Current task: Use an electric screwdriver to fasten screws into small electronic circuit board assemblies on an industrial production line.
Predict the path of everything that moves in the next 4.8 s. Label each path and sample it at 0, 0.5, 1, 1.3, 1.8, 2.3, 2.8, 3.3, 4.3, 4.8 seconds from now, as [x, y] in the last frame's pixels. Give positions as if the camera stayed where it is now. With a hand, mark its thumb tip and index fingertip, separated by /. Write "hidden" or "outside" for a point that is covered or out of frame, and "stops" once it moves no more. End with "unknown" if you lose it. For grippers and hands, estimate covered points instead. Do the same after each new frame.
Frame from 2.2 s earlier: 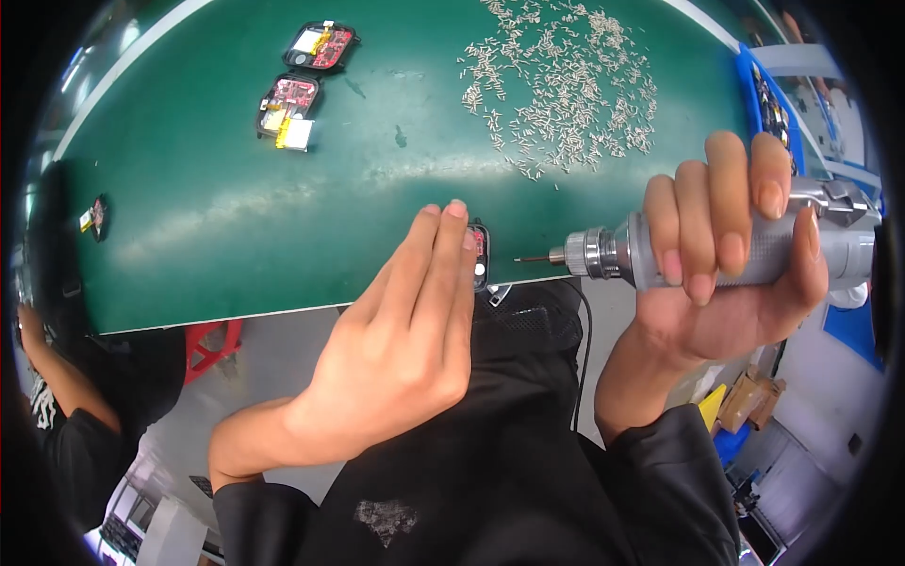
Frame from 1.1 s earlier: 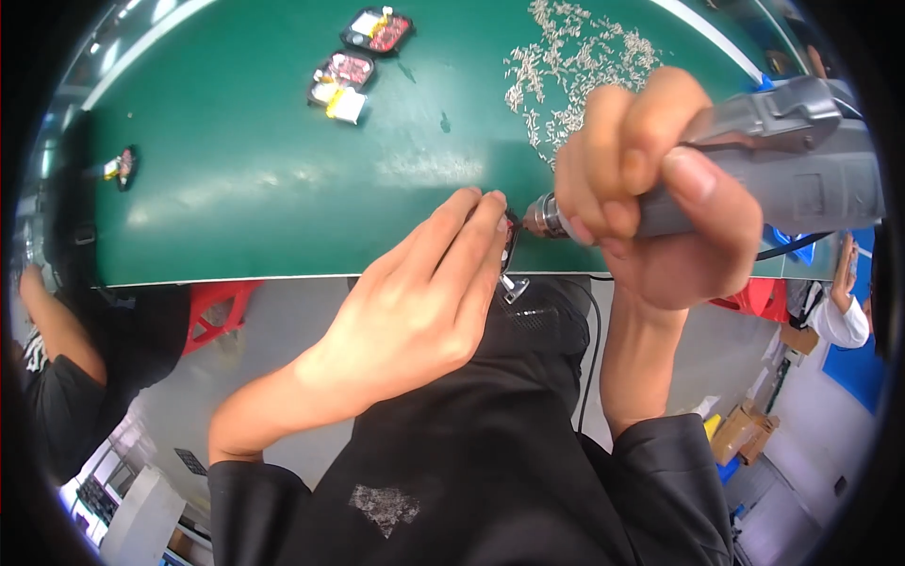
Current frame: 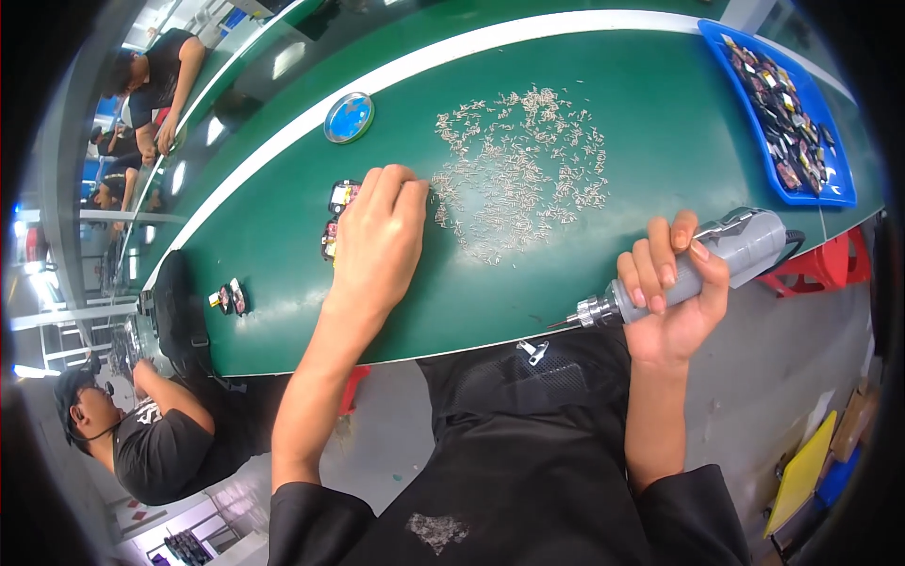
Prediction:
gray electric screwdriver: [684, 275] [665, 317] [604, 364] [602, 354] [658, 268] [667, 260] [669, 265] [652, 279] [552, 336] [498, 268]
red circuit board in black case: hidden hidden hidden hidden outside outside outside [414, 275] [443, 313] [451, 312]
tiny silver screw: hidden [491, 342] [468, 364] [482, 360] [507, 309] hidden hidden hidden hidden hidden
left hand: [416, 202]/[420, 189] [477, 336]/[477, 339] [457, 357]/[470, 367] [474, 355]/[474, 364] [385, 150]/[383, 143] [528, 9]/outside [501, 7]/outside [408, 305]/[425, 262] [442, 345]/[442, 304] [446, 343]/[446, 309]
right hand: [703, 244]/[687, 247] [715, 278]/[696, 274] [673, 338]/[647, 330] [670, 332]/[644, 324] [684, 246]/[663, 241] [662, 261]/[646, 257] [652, 264]/[635, 265] [664, 254]/[648, 257] [556, 331]/[541, 335] [514, 214]/[497, 225]

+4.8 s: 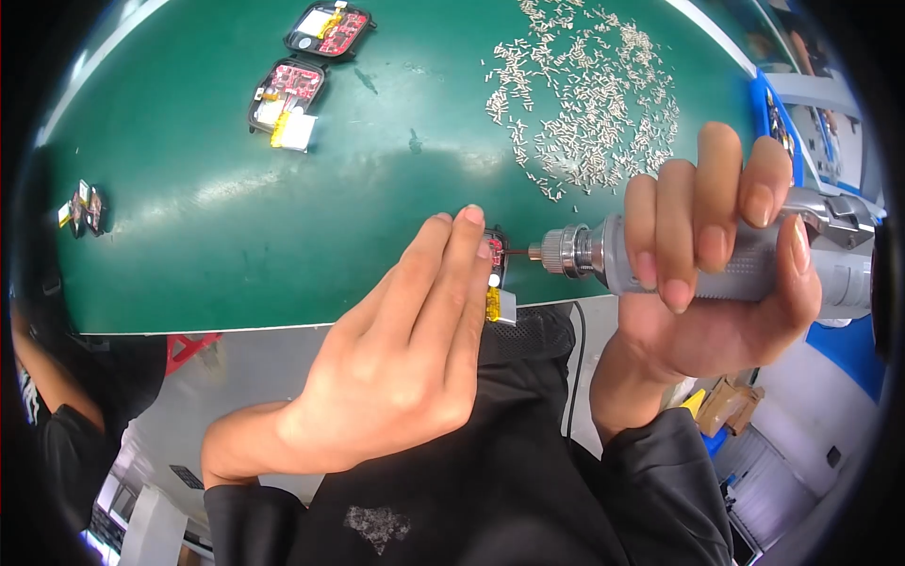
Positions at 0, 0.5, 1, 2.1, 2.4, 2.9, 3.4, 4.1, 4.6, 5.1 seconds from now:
gray electric screwdriver: [714, 258] [706, 238] [777, 273] [728, 280] [732, 315] [722, 367] [717, 351] [721, 321] [717, 271] [717, 261]
red circuit board in black case: [492, 262] [491, 261] [418, 270] [96, 159] stops
tiny silver screw: hidden hidden hidden hidden [519, 287] [528, 367] [537, 364] [564, 318] [612, 278] [590, 281]
left hand: [437, 297]/[465, 251] [440, 297]/[463, 254] [372, 294]/[394, 245] [457, 81]/[461, 78] [501, 285]/[500, 289] [524, 362]/[524, 360] [540, 350]/[524, 362] [553, 318]/[549, 312] outside outside
right hand: [810, 240]/[766, 221] [780, 237]/[716, 225] [803, 275]/[770, 246] [739, 265]/[729, 261] [765, 302]/[755, 297] [787, 366]/[778, 352] [785, 350]/[776, 334] [778, 313]/[770, 301] [729, 256]/[714, 249] [717, 257]/[703, 251]

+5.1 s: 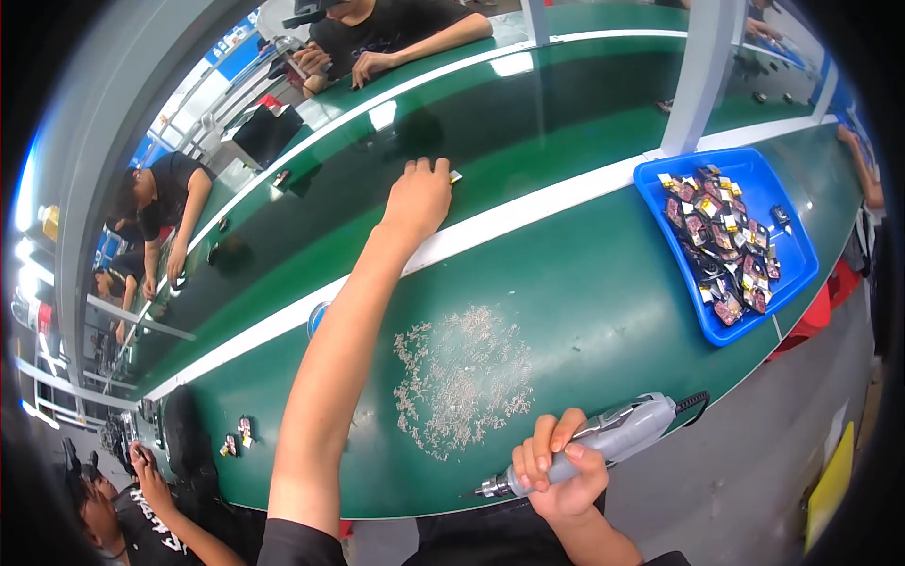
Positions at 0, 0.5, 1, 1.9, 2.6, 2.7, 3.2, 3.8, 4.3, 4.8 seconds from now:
gray electric screwdriver: [583, 447] [574, 449] [470, 520] [450, 488] [377, 492] [378, 496] [575, 452] [585, 456] stops
red circuit board in black case: [447, 178] [386, 453] [396, 474] [422, 491] [423, 491] [425, 492] [253, 451] stops
tiny silver screw: [462, 490] [463, 491] [391, 548] [404, 491] hidden hidden hidden hidden hidden hidden
tiny silver screw: hidden hidden hidden hidden hidden hidden hidden hidden [392, 378] [379, 414]
left hand: [441, 188]/[439, 166] [388, 470]/[398, 443] [400, 481]/[399, 461] [416, 509]/[417, 484] [422, 515]/[419, 486] [425, 515]/[421, 486] [305, 465]/[286, 440] [394, 382]/[394, 375] [384, 388]/[384, 382] [372, 420]/[370, 418]
right hand: [575, 447]/[562, 447] [590, 431]/[575, 432] [469, 513]/[459, 511] [451, 480]/[444, 475] [366, 493]/[385, 486] [366, 499]/[381, 489] [598, 430]/[579, 429] [599, 436]/[583, 441] [597, 433]/[579, 442] [604, 427]/[586, 432]

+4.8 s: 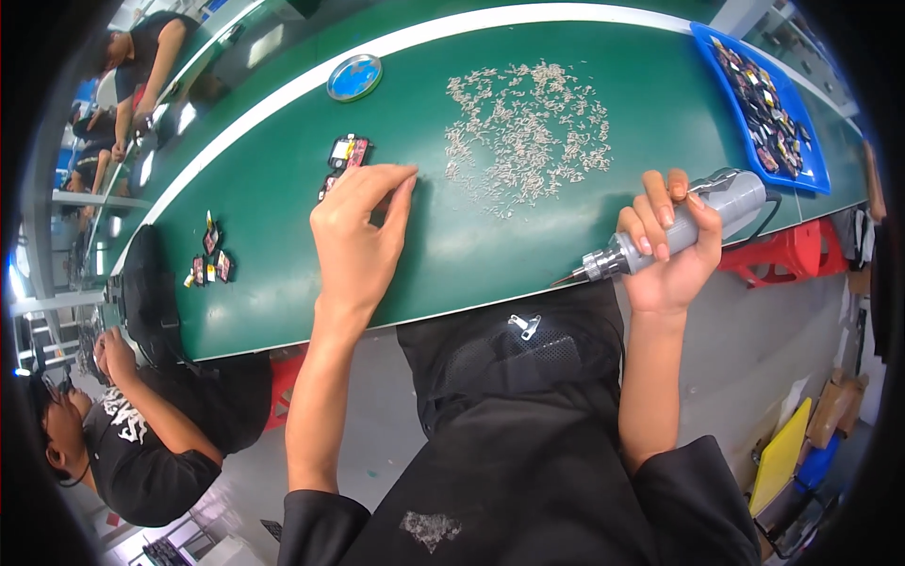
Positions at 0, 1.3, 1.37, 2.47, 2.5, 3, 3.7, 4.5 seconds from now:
gray electric screwdriver: [676, 229] [647, 308] [646, 302] [704, 217] [702, 217] [706, 210] [583, 286] [548, 244]
red circuit board in black case: hidden hidden hidden outside outside outside [426, 273] [443, 280]
tiny silver screw: [419, 171] [500, 335] [503, 331] hidden hidden hidden [442, 364] hidden
left hand: [407, 181]/[407, 175] [492, 326]/[501, 342] [498, 324]/[500, 338] outside outside outside [410, 292]/[416, 257] [428, 322]/[428, 279]
right hand: [699, 197]/[684, 197] [722, 283]/[697, 269] [720, 276]/[693, 265] [698, 215]/[681, 208] [696, 217]/[678, 211] [702, 209]/[681, 212] [596, 266]/[577, 267] [596, 188]/[571, 204]

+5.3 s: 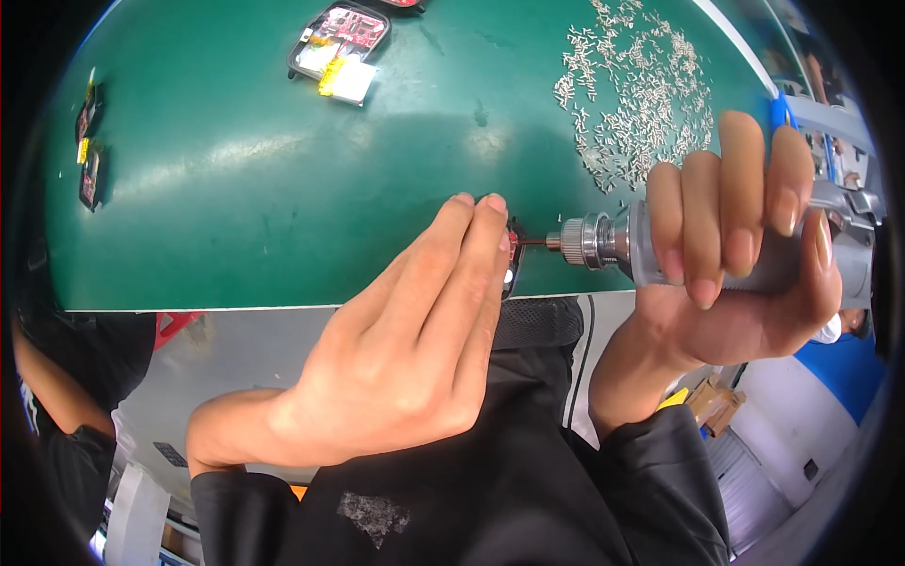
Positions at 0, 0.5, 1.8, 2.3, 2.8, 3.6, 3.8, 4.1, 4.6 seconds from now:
gray electric screwdriver: [728, 243] [784, 280] [740, 292] [732, 297] [747, 395] [760, 346] [761, 323] [761, 298] [759, 293]
red circuit board in black case: [508, 256] [506, 252] [122, 141] stops
red circuit board in black case: hidden hidden hidden hidden hidden [794, 77] [794, 77] [794, 77] [771, 56]
tiny silver screw: hidden hidden hidden [482, 226] [572, 380] [595, 333] [656, 305] [721, 269] [699, 277]
left hand: [448, 276]/[475, 240] [443, 291]/[467, 240] [511, 197]/[537, 200] [453, 232]/[476, 214] [565, 378]/[570, 369] [583, 330]/[577, 342] [635, 313]/[642, 295] [754, 109]/[755, 101] [757, 53]/[755, 35]
right hand: [826, 239]/[787, 227] [803, 288]/[725, 250] [755, 278]/[753, 275] [760, 282]/[751, 278] [801, 403]/[798, 380] [769, 336]/[763, 331] [772, 310]/[766, 307] [768, 287]/[764, 282] [761, 289]/[753, 283]

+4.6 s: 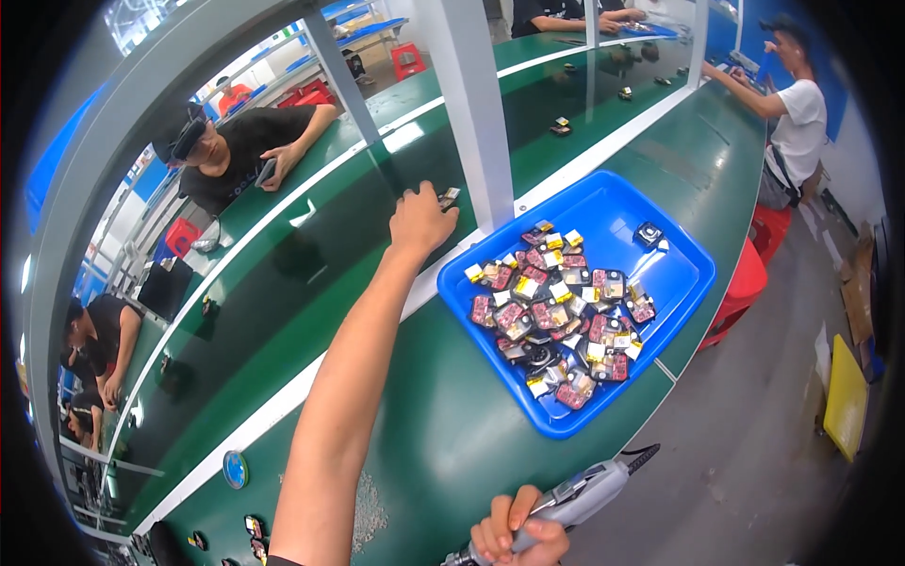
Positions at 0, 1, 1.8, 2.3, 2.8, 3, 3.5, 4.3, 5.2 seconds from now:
gray electric screwdriver: [552, 515] [486, 544] outside outside outside outside outside outside outside
red circuit board in black case: [445, 200] outside outside outside outside outside outside outside outside
left hand: [448, 212]/[431, 199] outside/[299, 561] outside outside outside outside outside outside/[233, 551] [292, 511]/[291, 504]
right hand: [533, 522]/[519, 525] [493, 530]/[489, 529] outside outside outside outside outside outside outside

